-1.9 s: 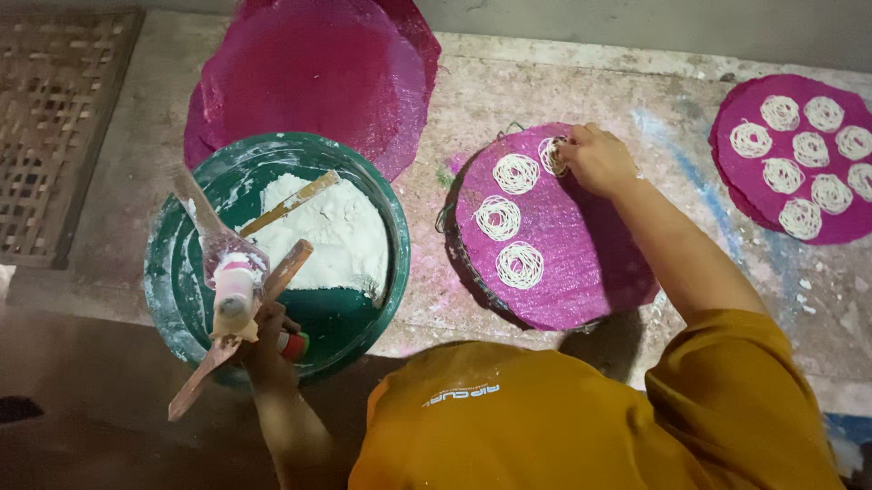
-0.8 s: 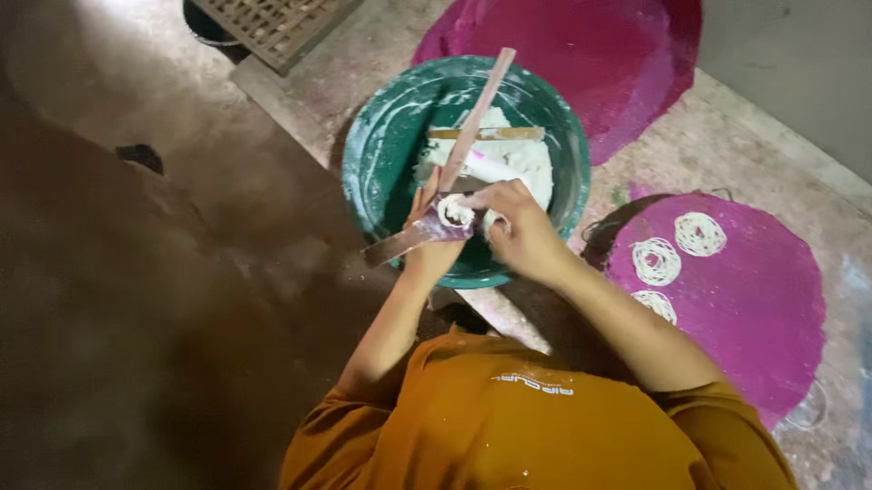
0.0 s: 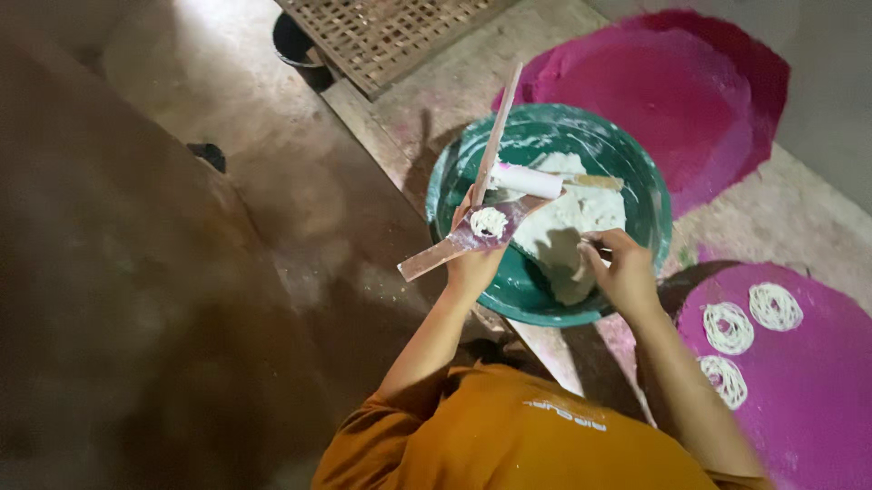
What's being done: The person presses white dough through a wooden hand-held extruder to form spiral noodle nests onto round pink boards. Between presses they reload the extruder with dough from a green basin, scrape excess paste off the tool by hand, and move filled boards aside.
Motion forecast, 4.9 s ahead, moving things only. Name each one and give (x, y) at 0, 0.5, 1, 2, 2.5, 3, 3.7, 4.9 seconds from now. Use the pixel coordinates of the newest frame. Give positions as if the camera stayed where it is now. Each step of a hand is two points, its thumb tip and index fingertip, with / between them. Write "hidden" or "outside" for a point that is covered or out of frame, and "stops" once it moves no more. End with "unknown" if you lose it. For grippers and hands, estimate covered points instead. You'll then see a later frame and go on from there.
wooden hand-held dough extruder: (488, 211) (471, 218) (455, 229) (457, 212) (530, 238) (516, 203) (515, 186) (506, 204)
flat wooden spatula: (583, 180) (583, 180) (539, 174) (553, 268) (583, 250) (589, 213) (565, 242) (557, 228)
left hand: (513, 227)/(480, 188) (496, 226)/(466, 194) (485, 245)/(465, 217) (486, 225)/(457, 192) (538, 267)/(536, 223) (533, 231)/(526, 194) (524, 209)/(505, 160) (517, 230)/(507, 188)
right hand: (580, 256)/(586, 244) (585, 256)/(569, 237) (571, 186)/(568, 164) (577, 277)/(570, 272) (618, 262)/(621, 257) (618, 254)/(611, 227) (607, 264)/(592, 243) (613, 261)/(607, 245)

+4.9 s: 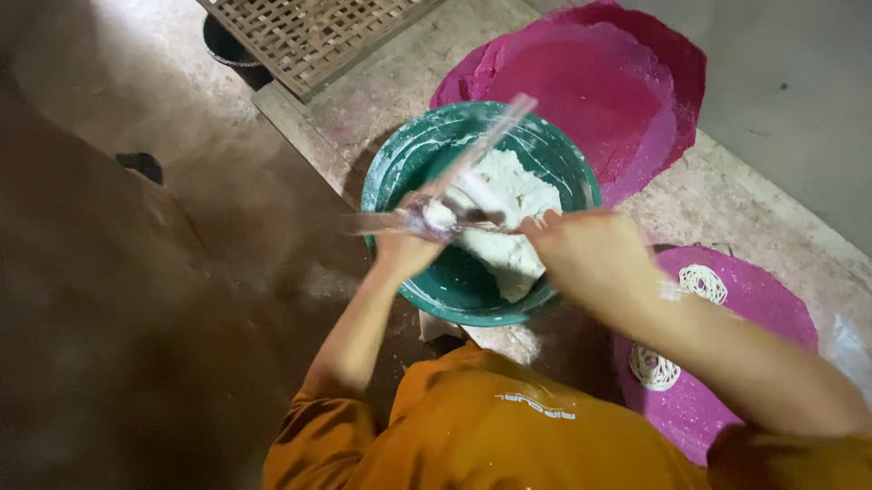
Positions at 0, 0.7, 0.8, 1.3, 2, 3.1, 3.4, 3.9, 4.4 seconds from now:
wooden hand-held dough extruder: (443, 204) (445, 180) (541, 229) (655, 420) outside (760, 444) (722, 412) (729, 411) (742, 407)
flat wooden spatula: (488, 227) (515, 238) stops
round pink board: (715, 351) (715, 351) (715, 351) (715, 351) (723, 382) (750, 426) stops
left hand: (455, 230)/(443, 187) (460, 218)/(467, 214) (510, 278)/(527, 270) (627, 428)/(644, 396) (635, 384)/(608, 319) (697, 326)/(715, 323) (656, 296)/(671, 310) (665, 291)/(680, 309) (679, 316)/(690, 350)
right hand: (542, 255)/(536, 240) (548, 204)/(547, 166) (624, 217)/(590, 157) (716, 480)/(744, 461) outside outside (762, 465)/outside (767, 463)/outside (789, 462)/outside

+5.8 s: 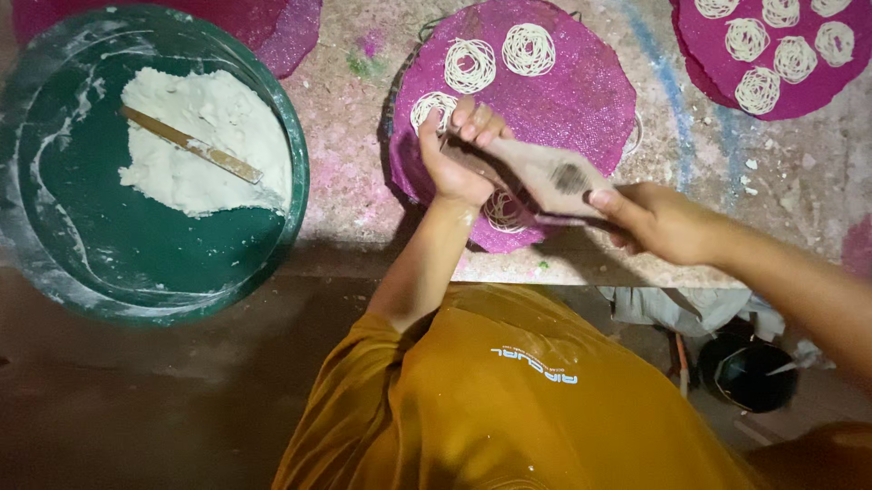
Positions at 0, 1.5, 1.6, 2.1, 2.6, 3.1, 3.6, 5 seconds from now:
wooden hand-held dough extruder: (552, 180) (579, 134) (572, 133) (508, 86) (509, 83) (531, 60) (559, 31) (311, 299)
left hand: (427, 104)/(453, 124) (493, 186)/(481, 129) (474, 140)/(471, 107) (371, 8)/(412, 34) (373, 2)/(416, 29) outside/(495, 19) (484, 102)/(492, 50) (240, 305)/(248, 262)
right hand: (590, 193)/(611, 236) (625, 168)/(615, 197) (617, 165)/(609, 201) (550, 100)/(566, 129) (550, 95)/(558, 127) (575, 78)/(590, 106) (597, 58)/(605, 95) (352, 281)/(364, 261)

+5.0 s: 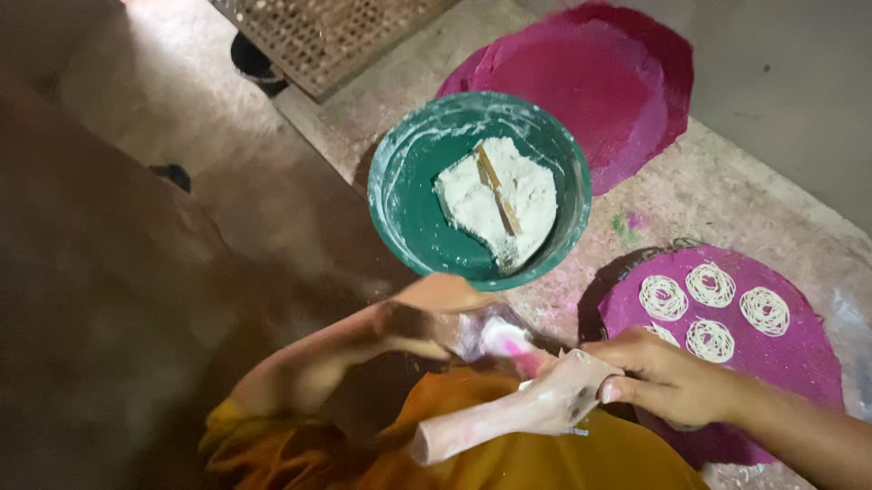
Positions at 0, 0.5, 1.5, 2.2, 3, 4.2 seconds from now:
wooden hand-held dough extruder: (531, 374) (468, 219) (405, 202) (432, 199) (469, 210) (554, 226)
flat wooden spatula: (496, 191) (489, 202) (478, 221) (531, 232) (483, 220) (496, 195)
left hand: (472, 333)/(499, 313) (456, 246)/(467, 248) (419, 223)/(414, 216) (450, 216)/(430, 181) (476, 238)/(470, 193) (516, 275)/(540, 264)
right hand: (601, 395)/(593, 385) (550, 182)/(537, 156) (498, 235)/(501, 235) (561, 235)/(541, 231) (521, 228)/(513, 219) (624, 203)/(645, 133)

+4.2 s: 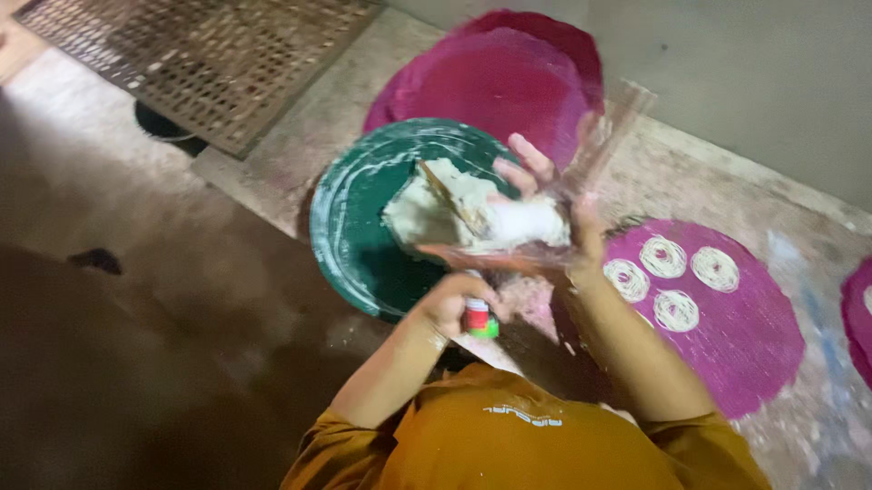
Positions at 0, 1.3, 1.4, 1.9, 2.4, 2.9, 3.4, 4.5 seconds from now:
wooden hand-held dough extruder: (511, 238) outside outside (786, 397) (722, 380) (715, 373) (716, 364) (743, 389)
round pink board: (692, 316) (674, 336) (671, 333) (685, 348) stops
left hand: (486, 290)/(506, 273) (585, 369)/(558, 320) (577, 349)/(563, 306) (647, 256)/(659, 238) (632, 281)/(655, 278) (624, 272)/(642, 283) (630, 265)/(651, 274) (661, 270)/(712, 282)
right hand: (573, 210)/(574, 136) outside/(854, 426) outside/(869, 427) (830, 489)/(776, 429) (778, 436)/(736, 467) (761, 425)/(752, 469) (755, 411)/(751, 455) (798, 436)/(747, 470)

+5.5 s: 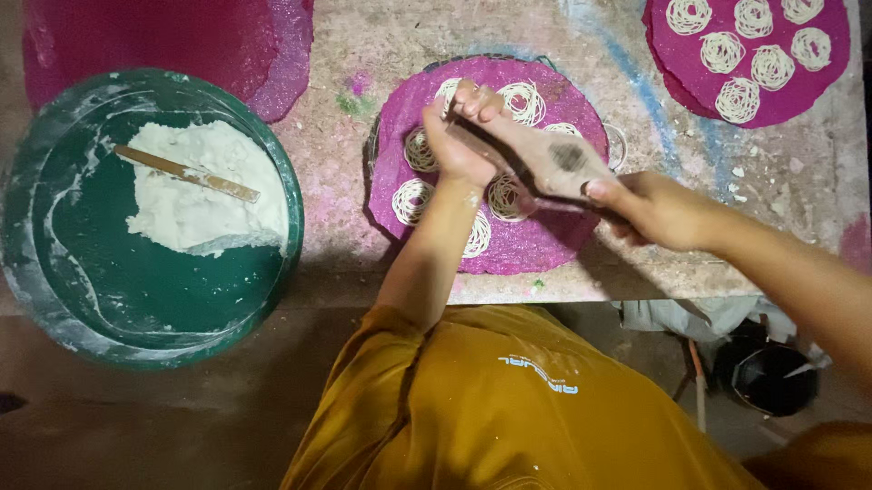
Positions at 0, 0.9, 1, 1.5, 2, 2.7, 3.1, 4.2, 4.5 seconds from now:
wooden hand-held dough extruder: (548, 161) (592, 125) (601, 132) (606, 170) (601, 163) (617, 160) (647, 142) (558, 209) (571, 215)
left hand: (439, 91)/(458, 104) (502, 171)/(491, 125) (501, 170)/(491, 123) (495, 77)/(523, 111) (494, 73)/(520, 106) (546, 123)/(575, 148) (547, 170)/(543, 130) (452, 136)/(477, 160) (469, 148)/(487, 168)
right hand: (589, 184)/(612, 226) (626, 167)/(628, 204) (635, 176)/(631, 217) (640, 202)/(649, 238) (636, 195)/(638, 216) (662, 195)/(667, 222) (684, 182)/(681, 210) (602, 238)/(604, 240) (611, 237)/(615, 247)

